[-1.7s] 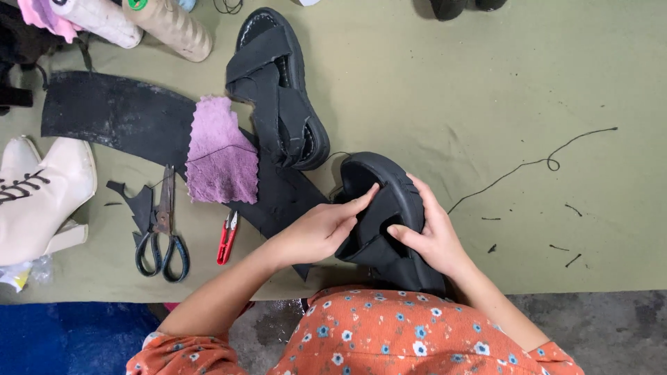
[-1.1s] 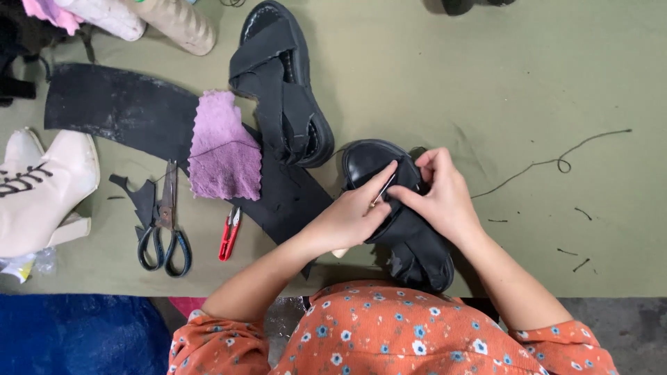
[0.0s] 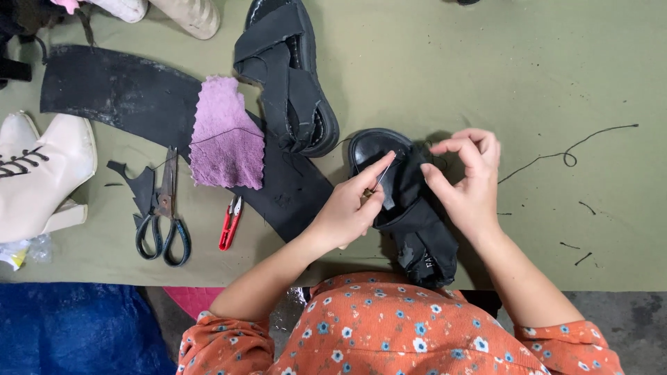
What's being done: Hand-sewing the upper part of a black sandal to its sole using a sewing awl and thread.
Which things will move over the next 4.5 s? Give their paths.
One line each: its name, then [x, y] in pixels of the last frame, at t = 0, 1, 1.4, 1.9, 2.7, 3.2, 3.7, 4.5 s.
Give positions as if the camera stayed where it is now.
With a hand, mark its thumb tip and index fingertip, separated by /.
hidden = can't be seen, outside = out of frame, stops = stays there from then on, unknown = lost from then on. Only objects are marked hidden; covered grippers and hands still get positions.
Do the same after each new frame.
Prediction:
sewing awl: [375, 182] [371, 189] [355, 177] [337, 163] [348, 145] [351, 143] hidden hidden
long black thread: [538, 158] [538, 160] [534, 162] [534, 164] [537, 162] [537, 160] [538, 160] [439, 158]
left hand: [376, 198]/[392, 154] [371, 196]/[388, 168] [369, 193]/[383, 170] [350, 159]/[360, 163] [362, 147]/[372, 157] [364, 149]/[377, 157] [364, 143]/[386, 136] outside
right hand: [423, 165]/[431, 151] [413, 166]/[407, 158] [412, 167]/[411, 159] [413, 164]/[418, 159] [414, 168]/[419, 161] [414, 168]/[419, 161] [415, 166]/[421, 161] [444, 174]/[458, 152]

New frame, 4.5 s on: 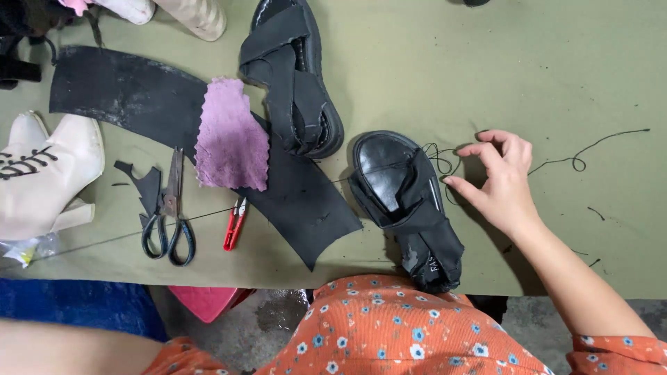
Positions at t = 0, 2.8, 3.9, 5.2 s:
black sandal: [409, 211] [409, 211] [416, 206] [396, 220]
long black thread: [443, 161] [531, 180] [532, 177] [488, 196]
left hand: outside [401, 158]/[403, 146] [375, 183]/[393, 189] [361, 210]/[347, 219]
right hand: [448, 178]/[462, 156] [624, 196]/[616, 179] [440, 169]/[432, 157] [434, 222]/[421, 214]

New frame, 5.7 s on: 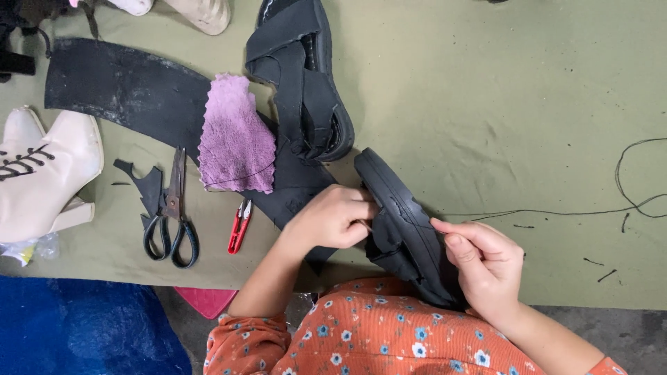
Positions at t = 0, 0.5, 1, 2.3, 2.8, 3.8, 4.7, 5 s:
black sandal: [411, 231] [395, 226] [391, 227] [390, 228] [391, 227] [396, 228] [409, 228] [408, 227]
sewing awl: hidden [338, 184] [361, 213] [362, 212] [364, 210] [371, 204] [353, 158] [346, 142]
left hand: [362, 220]/[362, 223] [325, 221]/[337, 176] [344, 238]/[364, 200] [334, 236]/[365, 200] [336, 235]/[367, 198] [345, 229]/[372, 195] [356, 165]/[343, 179] [359, 148]/[369, 131]
right hand: [453, 235]/[439, 226] [388, 239]/[402, 183] [385, 243]/[394, 187] [386, 243]/[395, 188] [388, 242]/[396, 186] [391, 242]/[401, 187] [401, 237]/[415, 181] [403, 221]/[411, 182]

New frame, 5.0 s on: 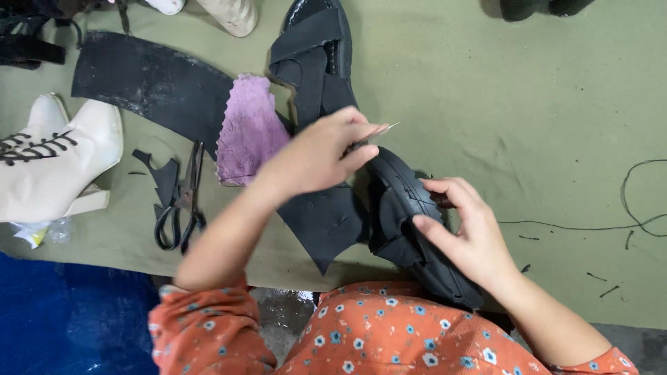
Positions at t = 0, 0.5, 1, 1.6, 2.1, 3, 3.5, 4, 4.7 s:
black sandal: [417, 227] [412, 225] [410, 222] [411, 224] [415, 225] [424, 222] [428, 221] [426, 223] [440, 210]
sewing awl: [363, 142] [347, 181] [348, 180] [347, 182] [352, 191] [372, 212] [367, 202] [367, 202] [208, 168]
long black thread: [521, 222] [516, 219] [516, 217] [510, 216] [510, 216] [516, 212] [520, 210] [519, 214] [542, 216]
left hand: [375, 148]/[384, 133] [380, 192]/[377, 141] [381, 190]/[379, 141] [378, 190]/[378, 147] [376, 184]/[372, 143] [396, 206]/[395, 209] [384, 194]/[380, 210] [385, 193]/[379, 208] [217, 168]/[237, 181]
right hand: [412, 222]/[422, 184] [438, 192]/[450, 208] [448, 193]/[461, 213] [457, 175]/[455, 143] [407, 228]/[430, 162] [423, 227]/[435, 187] [428, 219]/[439, 182] [427, 219]/[438, 181] [464, 181]/[521, 139]

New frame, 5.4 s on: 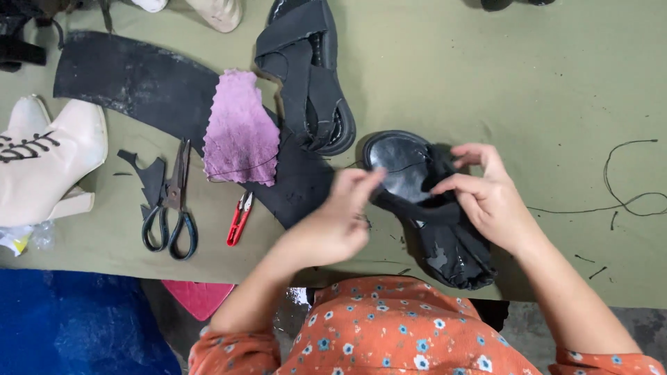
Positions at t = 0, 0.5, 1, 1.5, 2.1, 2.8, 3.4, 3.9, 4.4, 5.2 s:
black sandal: [434, 211] [426, 207] [429, 203] [429, 203] [429, 204] [429, 206] [431, 205] [430, 206] [430, 206] [423, 193]
sewing awl: [319, 174] [390, 186] [407, 172] [408, 171] [410, 174] [405, 179] [404, 181] [403, 183] [408, 181] [395, 185]
left hand: [362, 224]/[382, 172] [394, 192]/[399, 163] [392, 186]/[409, 167] [389, 185]/[409, 169] [389, 184]/[408, 172] [394, 188]/[399, 168] [396, 189]/[399, 168] [393, 191]/[399, 170] [389, 194]/[400, 172] [391, 197]/[396, 168]
right hand: [463, 184]/[435, 188] [431, 187]/[454, 187] [454, 168]/[461, 156] [455, 167]/[460, 158] [455, 167]/[460, 159] [455, 168]/[460, 161] [455, 169]/[461, 161] [456, 169]/[462, 161] [455, 169]/[460, 160] [420, 227]/[433, 179]

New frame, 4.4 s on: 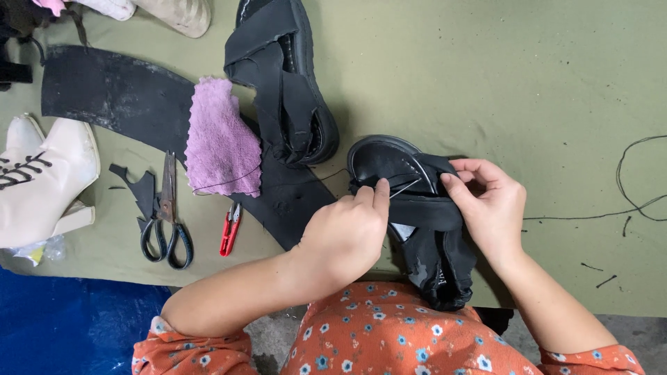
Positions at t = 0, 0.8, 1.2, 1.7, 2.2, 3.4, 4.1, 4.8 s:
black sandal: [418, 220] [403, 213] [412, 210] [403, 201] [402, 195] [407, 191] [408, 190] [412, 186]
sewing awl: [390, 198] [377, 202] [386, 202] [392, 202] [398, 190] [401, 190] [411, 178] [420, 174]
left hand: [369, 213]/[382, 187] [372, 215]/[378, 183] [387, 213]/[365, 217] [393, 215]/[374, 214] [399, 206]/[378, 201] [412, 194]/[390, 203] [420, 182]/[398, 190] [419, 183]/[402, 177]
right hand: [446, 177]/[452, 166] [404, 247]/[417, 194] [410, 261]/[445, 188] [412, 261]/[419, 202] [427, 246]/[420, 195] [436, 243]/[419, 196] stops

